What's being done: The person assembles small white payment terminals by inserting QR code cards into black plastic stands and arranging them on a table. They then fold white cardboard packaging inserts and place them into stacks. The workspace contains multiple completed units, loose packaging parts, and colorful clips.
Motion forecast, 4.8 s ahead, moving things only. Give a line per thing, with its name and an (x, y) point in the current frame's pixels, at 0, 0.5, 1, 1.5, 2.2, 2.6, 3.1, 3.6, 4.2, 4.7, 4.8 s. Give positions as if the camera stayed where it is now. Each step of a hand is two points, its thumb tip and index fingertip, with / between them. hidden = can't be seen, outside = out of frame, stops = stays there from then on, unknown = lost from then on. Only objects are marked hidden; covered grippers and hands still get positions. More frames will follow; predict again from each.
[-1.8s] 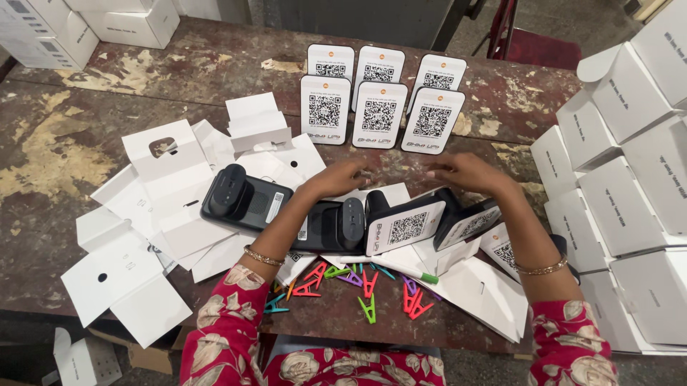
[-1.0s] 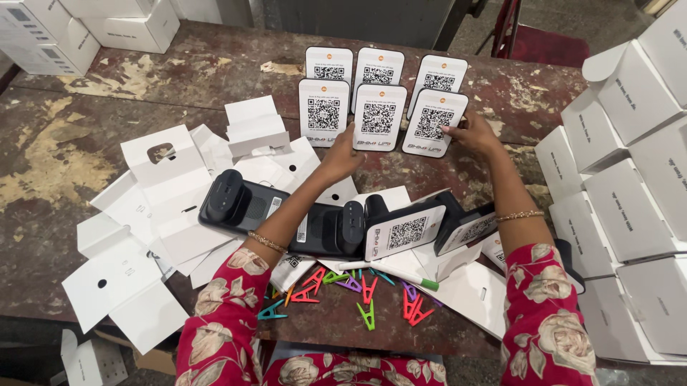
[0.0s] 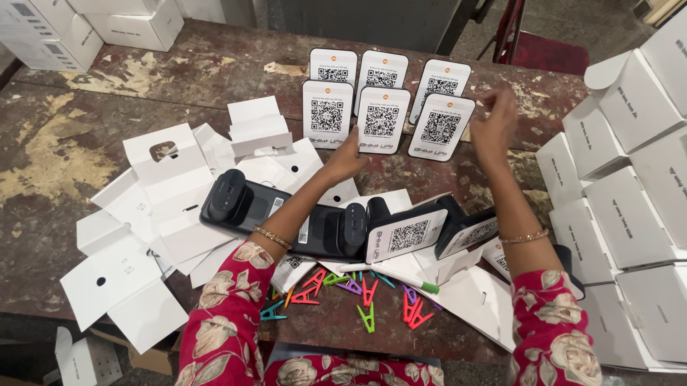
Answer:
QR code payment stand: (406, 235) (406, 235) (406, 235) (406, 235) (406, 235) (406, 235) (407, 234) (404, 234) (408, 165) (429, 163) (434, 161)
left hand: (368, 160)/(353, 125) (367, 160)/(351, 124) (328, 106)/(315, 80) (318, 112)/(304, 75) (331, 147)/(340, 140) (319, 171)/(322, 172) (333, 176)/(343, 173) (415, 228)/(420, 195) (401, 162)/(399, 132) (420, 159)/(413, 136) (425, 157)/(417, 135)
right hand: (476, 118)/(487, 105) (393, 160)/(396, 130) (363, 173)/(359, 151) (350, 178)/(354, 149) (359, 178)/(349, 173) (362, 185)/(346, 180) (433, 210)/(424, 193) (432, 222)/(425, 204) (449, 185)/(447, 180) (441, 196)/(447, 191) (449, 180)/(467, 161)

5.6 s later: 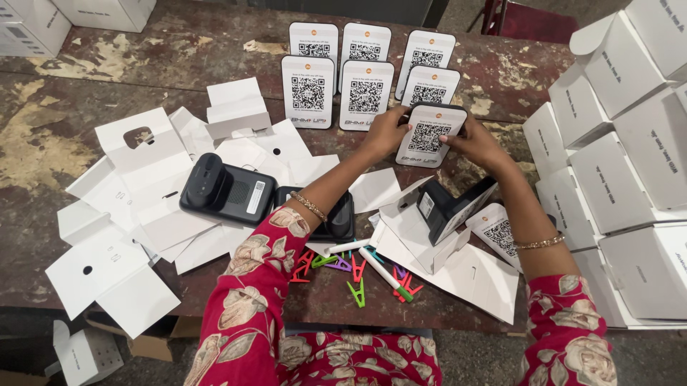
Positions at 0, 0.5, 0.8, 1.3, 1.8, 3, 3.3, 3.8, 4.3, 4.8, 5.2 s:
QR code payment stand: (429, 136) (431, 138) (432, 139) (429, 143) (406, 160) stops
QR code payment stand: (458, 209) (458, 209) (458, 209) (458, 209) (458, 209) (421, 180) (383, 151) (363, 135) (366, 135) (365, 136) (359, 138)
left hand: (410, 125)/(409, 111) (407, 129)/(407, 115) (398, 134)/(404, 120) (400, 139)/(405, 125) (391, 154)/(397, 144) (405, 179)/(416, 140) (379, 137)/(383, 111) (353, 131)/(348, 111) (358, 131)/(352, 114) (343, 154)/(343, 138) (334, 170)/(337, 162)
right hand: (441, 140)/(449, 116) (442, 143)/(446, 128) (444, 146)/(447, 139) (444, 146)/(444, 136) (451, 166)/(454, 155) (426, 164)/(425, 125) (388, 129)/(399, 89) (382, 126)/(383, 96) (388, 129)/(390, 95) (395, 133)/(394, 92) (379, 135)/(377, 98)

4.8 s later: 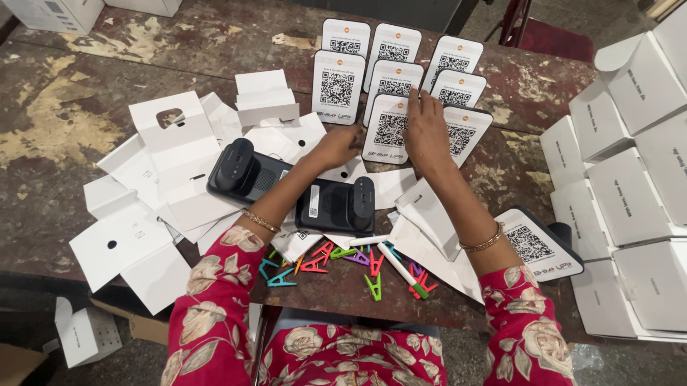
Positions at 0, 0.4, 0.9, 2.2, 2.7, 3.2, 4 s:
QR code payment stand: (335, 206) (335, 206) (335, 206) (325, 210) (340, 131) (324, 101) (342, 113)
left hand: (359, 150)/(360, 134) (349, 165)/(353, 158) (343, 178)/(345, 170) (334, 167)/(340, 157) (308, 102)/(333, 95) (302, 77)/(308, 67) (325, 94)/(329, 86)
right hand: (414, 131)/(416, 90) (399, 132)/(401, 95) (359, 181)/(351, 160) (342, 219)/(338, 186) (373, 134)/(365, 119) (323, 170)/(329, 156) (365, 130)/(383, 97)

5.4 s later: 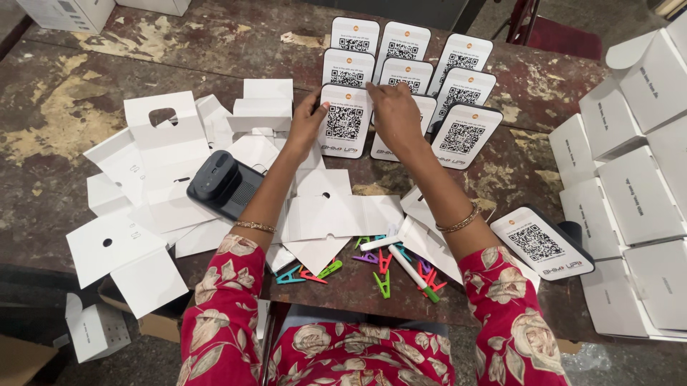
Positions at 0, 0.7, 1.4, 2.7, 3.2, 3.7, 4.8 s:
QR code payment stand: (539, 243) (539, 243) (539, 243) (505, 193) (477, 170) (467, 177) (464, 171)
folded white cardboard insert: (423, 210) (423, 210) (418, 214) (395, 215) stops
left hand: (328, 103)/(328, 88) (352, 144)/(347, 107) (396, 205)/(408, 173) (443, 216)/(449, 171) (443, 179)/(442, 153) (435, 180)/(436, 158) (425, 190)/(433, 163)
right hand: (383, 107)/(369, 85) (395, 156)/(392, 134) (413, 225)/(422, 196) (515, 196)/(526, 182) (490, 173)/(496, 154) (477, 178)/(483, 165) (473, 179)/(493, 161)

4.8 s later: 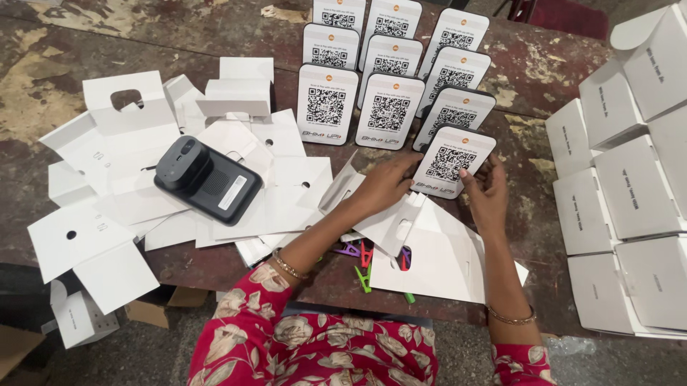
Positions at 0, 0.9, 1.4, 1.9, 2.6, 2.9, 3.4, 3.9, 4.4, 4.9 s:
QR code payment stand: (452, 163) (439, 168) stops
QR code payment stand: (208, 180) (208, 180) (208, 180) (208, 180) (208, 180) (208, 180) (208, 180) (208, 180) (216, 175) (346, 203)
folded white cardboard insert: (381, 214) (371, 208) (389, 213) (392, 212) (437, 220) (446, 225) stops
left hand: (411, 182)/(420, 155) (346, 216)/(342, 183) (360, 218)/(352, 178) (351, 215)/(332, 172) (319, 219)/(321, 197) (322, 228)/(320, 203) (309, 241)/(322, 222) (188, 194)/(130, 181) (200, 163)/(163, 142) (332, 177)/(337, 166)
right hand: (461, 172)/(482, 152) (378, 250)/(368, 214) (422, 220)/(412, 209) (435, 219)/(427, 200) (455, 252)/(447, 246) (463, 262)/(456, 255) (322, 234)/(327, 197) (316, 236)/(325, 198) (317, 244)/(323, 203) (350, 216)/(367, 169)

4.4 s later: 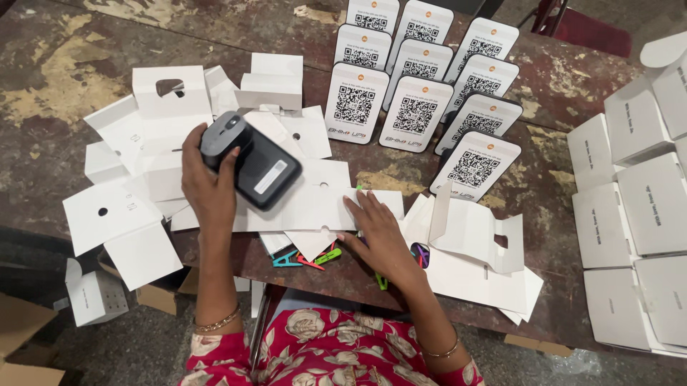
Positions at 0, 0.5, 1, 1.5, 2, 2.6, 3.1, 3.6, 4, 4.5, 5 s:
QR code payment stand: (250, 161) (373, 199) (410, 144) (407, 151) (408, 155) (414, 155) stops
folded white cardboard insert: (473, 228) (473, 228) (473, 228) (473, 228) (473, 228) (473, 228) (477, 224) (471, 208) (439, 208) (422, 198) (427, 211)
left hand: (236, 149)/(205, 125) (360, 172)/(365, 162) (385, 141)/(383, 123) (388, 150)/(383, 131) (385, 157)/(382, 139) (374, 184)/(379, 164) (412, 222)/(420, 198) (408, 212)/(406, 170) (403, 226)/(404, 187) (389, 195)/(375, 172) (381, 211)/(367, 201)
right hand: (340, 236)/(348, 197) (378, 210)/(397, 166) (421, 133)/(443, 112) (419, 147)/(436, 116) (427, 154)/(439, 117) (455, 191)/(461, 163) (453, 256)/(452, 229) (506, 230)/(484, 215) (462, 228)/(444, 205) (453, 208)/(457, 173) (486, 205)/(462, 180)

